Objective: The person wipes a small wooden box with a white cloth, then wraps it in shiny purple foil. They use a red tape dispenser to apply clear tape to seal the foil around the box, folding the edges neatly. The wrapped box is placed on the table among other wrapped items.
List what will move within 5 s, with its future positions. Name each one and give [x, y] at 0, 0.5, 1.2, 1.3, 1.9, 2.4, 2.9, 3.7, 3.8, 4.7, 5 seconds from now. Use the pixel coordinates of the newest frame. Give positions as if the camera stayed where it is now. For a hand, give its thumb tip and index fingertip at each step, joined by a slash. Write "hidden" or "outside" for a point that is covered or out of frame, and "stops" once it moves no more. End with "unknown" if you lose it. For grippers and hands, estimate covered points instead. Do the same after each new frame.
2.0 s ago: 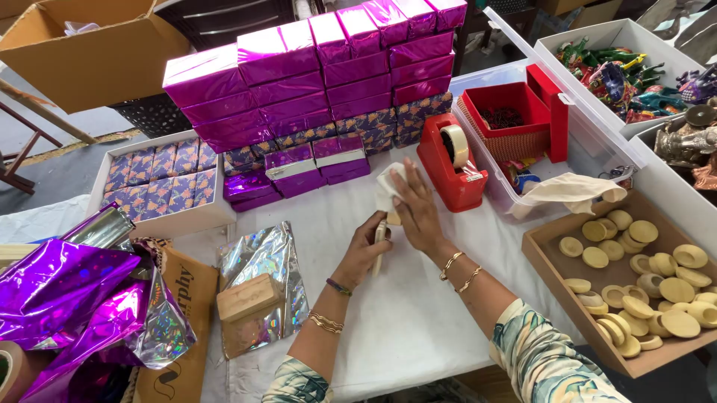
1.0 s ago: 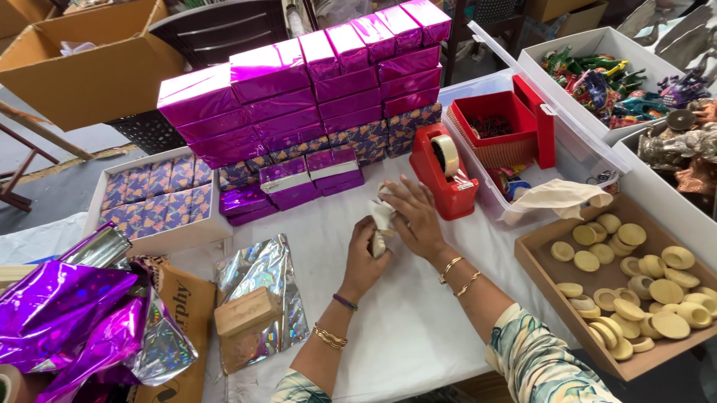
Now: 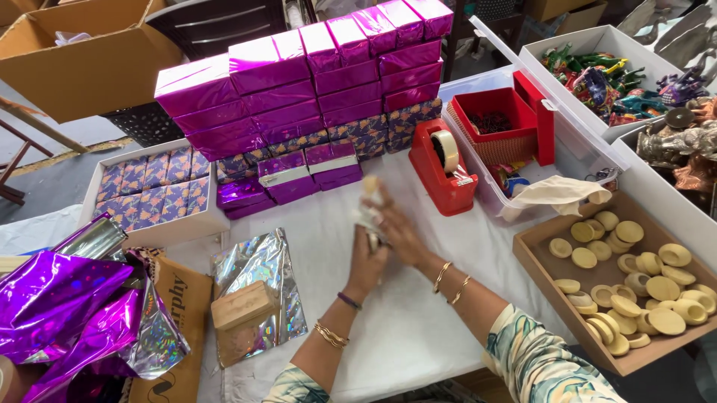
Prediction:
small wooden box with swivel lid: [373, 213] [388, 224] [384, 238] [389, 240] [396, 227] [391, 228] [390, 209] [405, 223] [390, 238] [399, 231] [367, 215]
small white wiping cloth: [370, 215] [385, 206] [382, 196] [388, 196] [402, 196] [393, 203] [389, 212] [417, 187] [390, 192] [404, 188] [372, 204]
left hand: [386, 245]/[373, 211] [398, 249]/[388, 225] [390, 248]/[368, 202] [393, 250]/[375, 203] [403, 256]/[386, 207] [400, 250]/[379, 204] [399, 252]/[375, 204] [409, 261]/[402, 215] [398, 252]/[376, 204] [405, 258]/[404, 218] [376, 237]/[371, 199]
right hand: [378, 217]/[365, 202] [392, 204]/[384, 185] [387, 209]/[390, 188] [399, 202]/[389, 187] [416, 193]/[393, 190] [398, 196]/[396, 191] [400, 202]/[394, 192] [422, 185]/[402, 175] [398, 200]/[391, 190] [397, 204]/[392, 176] [378, 221]/[374, 188]

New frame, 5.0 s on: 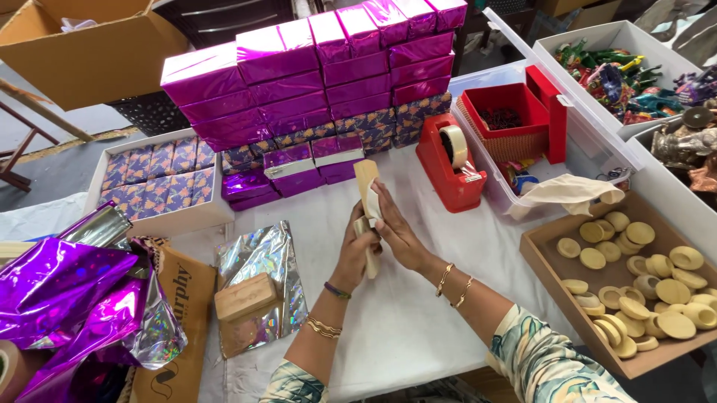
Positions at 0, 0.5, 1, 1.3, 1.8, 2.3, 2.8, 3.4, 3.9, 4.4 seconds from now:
small wooden box with swivel lid: [367, 213] [364, 210] [387, 226] [403, 224] [400, 207] [388, 207] [409, 212] [391, 205] [428, 219] [402, 242]
small white wiping cloth: [373, 201] [369, 203] [389, 212] [405, 195] [401, 206] [391, 210] [424, 196] [397, 208] [439, 184] [410, 231]
left hand: [376, 234]/[372, 197] [376, 233]/[366, 194] [398, 249]/[380, 204] [410, 257]/[393, 206] [407, 250]/[385, 200] [399, 246]/[377, 197] [420, 244]/[409, 207] [395, 225]/[399, 210] [431, 257]/[419, 233] [417, 252]/[410, 220]
right hand: [378, 219]/[375, 185] [379, 221]/[363, 194] [394, 208]/[400, 170] [403, 205]/[412, 161] [400, 202]/[409, 173] [393, 205]/[399, 177] [427, 186]/[396, 183] [414, 200]/[411, 174] [447, 178]/[413, 185] [413, 222]/[416, 212]

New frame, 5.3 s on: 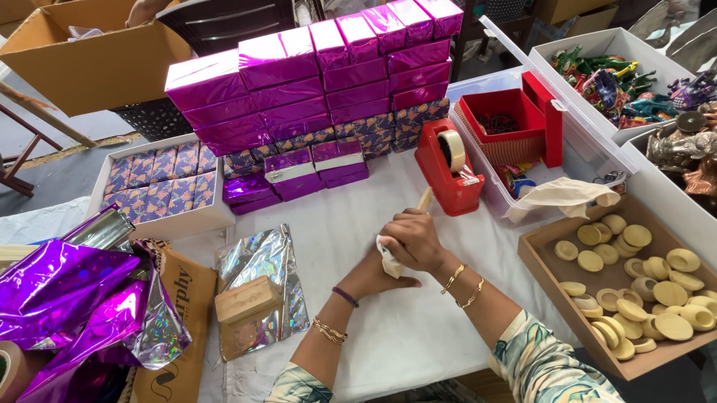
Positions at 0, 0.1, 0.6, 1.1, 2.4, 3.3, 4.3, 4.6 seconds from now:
small wooden box with swivel lid: [421, 206] [423, 203] [420, 207] [401, 191] [395, 184] hidden [381, 227] [354, 220]
small white wiping cloth: [389, 256] [388, 251] [372, 252] [375, 245] [376, 242] [382, 237] [411, 194] [389, 218]
left hand: [418, 288]/[411, 233] [403, 278]/[387, 222] [394, 271]/[396, 253] [391, 265]/[392, 239] [392, 261]/[393, 229] [398, 255]/[398, 239] [376, 236]/[385, 222] [338, 222]/[358, 206]
right hand: [382, 239]/[389, 237] [380, 230]/[388, 232] [364, 240]/[373, 240] [370, 234]/[357, 215] [370, 228]/[357, 205] [379, 218]/[372, 193] [421, 198]/[407, 171] [381, 220]/[381, 188]

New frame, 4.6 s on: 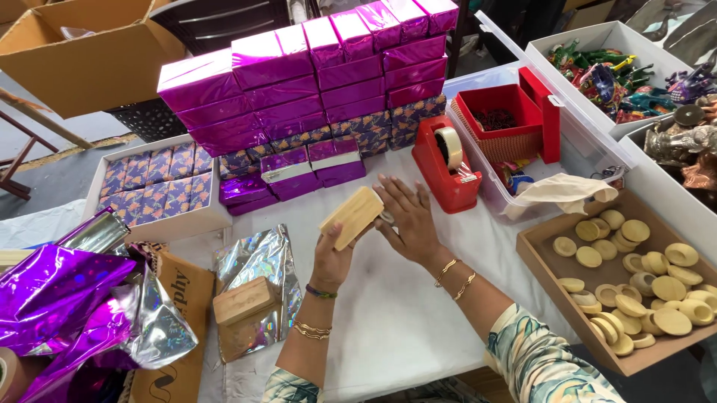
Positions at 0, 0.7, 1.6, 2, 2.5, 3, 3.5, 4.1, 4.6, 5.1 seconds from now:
small wooden box with swivel lid: [352, 218] [343, 195] [317, 214] [355, 222] [372, 232] [364, 222] [368, 232] [372, 232] [370, 234] [376, 235]
small white wiping cloth: [387, 216] hidden [355, 253] [359, 239] [365, 220] [383, 241] [387, 198] hidden hidden hidden
left hand: [336, 221]/[355, 205] [330, 215]/[325, 198] [301, 208]/[324, 204] [330, 217]/[357, 207] [347, 216]/[373, 211] [366, 224]/[357, 198] [362, 221]/[378, 206] [370, 222]/[378, 201] [368, 221]/[378, 227] [373, 222]/[386, 223]
right hand: [379, 218]/[379, 186] [368, 223]/[370, 208] [352, 254]/[345, 248] [368, 223]/[365, 216] [369, 229]/[366, 224] [372, 222]/[372, 219] [389, 207]/[382, 202] [391, 201]/[388, 194] stops

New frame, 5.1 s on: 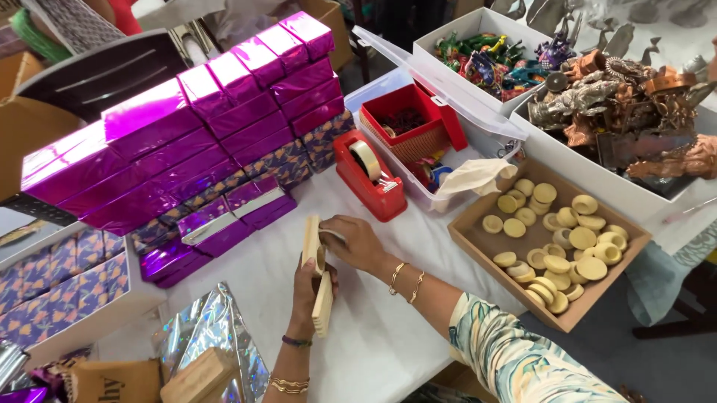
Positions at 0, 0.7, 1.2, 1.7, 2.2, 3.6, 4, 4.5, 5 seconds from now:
small wooden box with swivel lid: [317, 269] [319, 271] [307, 273] [303, 272] [306, 271] [314, 273] [288, 255] [279, 245] [313, 253]
small white wiping cloth: hidden [327, 235] [311, 227] [316, 233] [319, 231] [318, 227] [300, 258] [280, 289] [318, 227]
left hand: [309, 257]/[324, 253] [313, 262]/[317, 245] [294, 257]/[323, 261] [294, 255]/[319, 262] [296, 256]/[320, 265] [306, 261]/[323, 254] [275, 253]/[293, 239] [263, 255]/[271, 231] [297, 251]/[314, 233]
right hand: [324, 236]/[321, 228] [323, 238]/[317, 229] [324, 237]/[315, 229] [319, 240]/[312, 237] [320, 238]/[315, 231] [322, 238]/[320, 230] [317, 264]/[311, 253] [305, 284]/[283, 275] [323, 235]/[315, 221]

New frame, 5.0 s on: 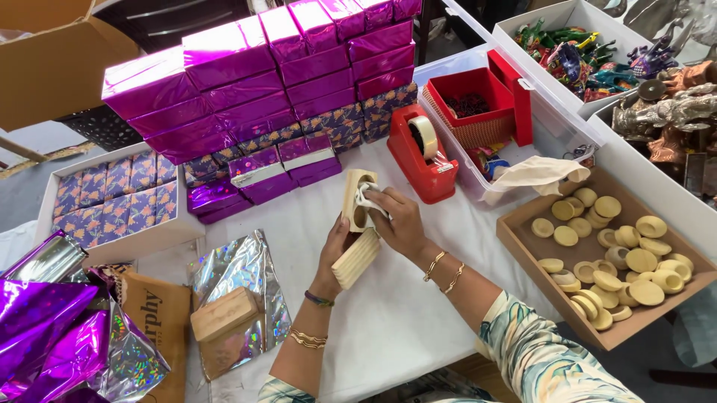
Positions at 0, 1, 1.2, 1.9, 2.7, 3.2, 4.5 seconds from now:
small wooden box with swivel lid: [357, 224] [330, 214] [330, 210] [356, 218] [361, 217] [327, 195] [354, 221]
small white wiping cloth: [369, 199] [337, 231] [326, 255] [341, 226] [338, 221] [438, 180] hidden
left hand: [344, 219]/[362, 204] [316, 218]/[328, 199] [313, 220]/[329, 206] [359, 233]/[341, 198] [366, 238]/[347, 206] [326, 219]/[295, 185] [358, 255]/[327, 212]
right hand: [372, 209]/[367, 193] [349, 245]/[342, 228] [338, 271]/[330, 256] [352, 237]/[346, 219] [350, 226]/[346, 204] [423, 188]/[426, 170] [428, 193]/[427, 170]

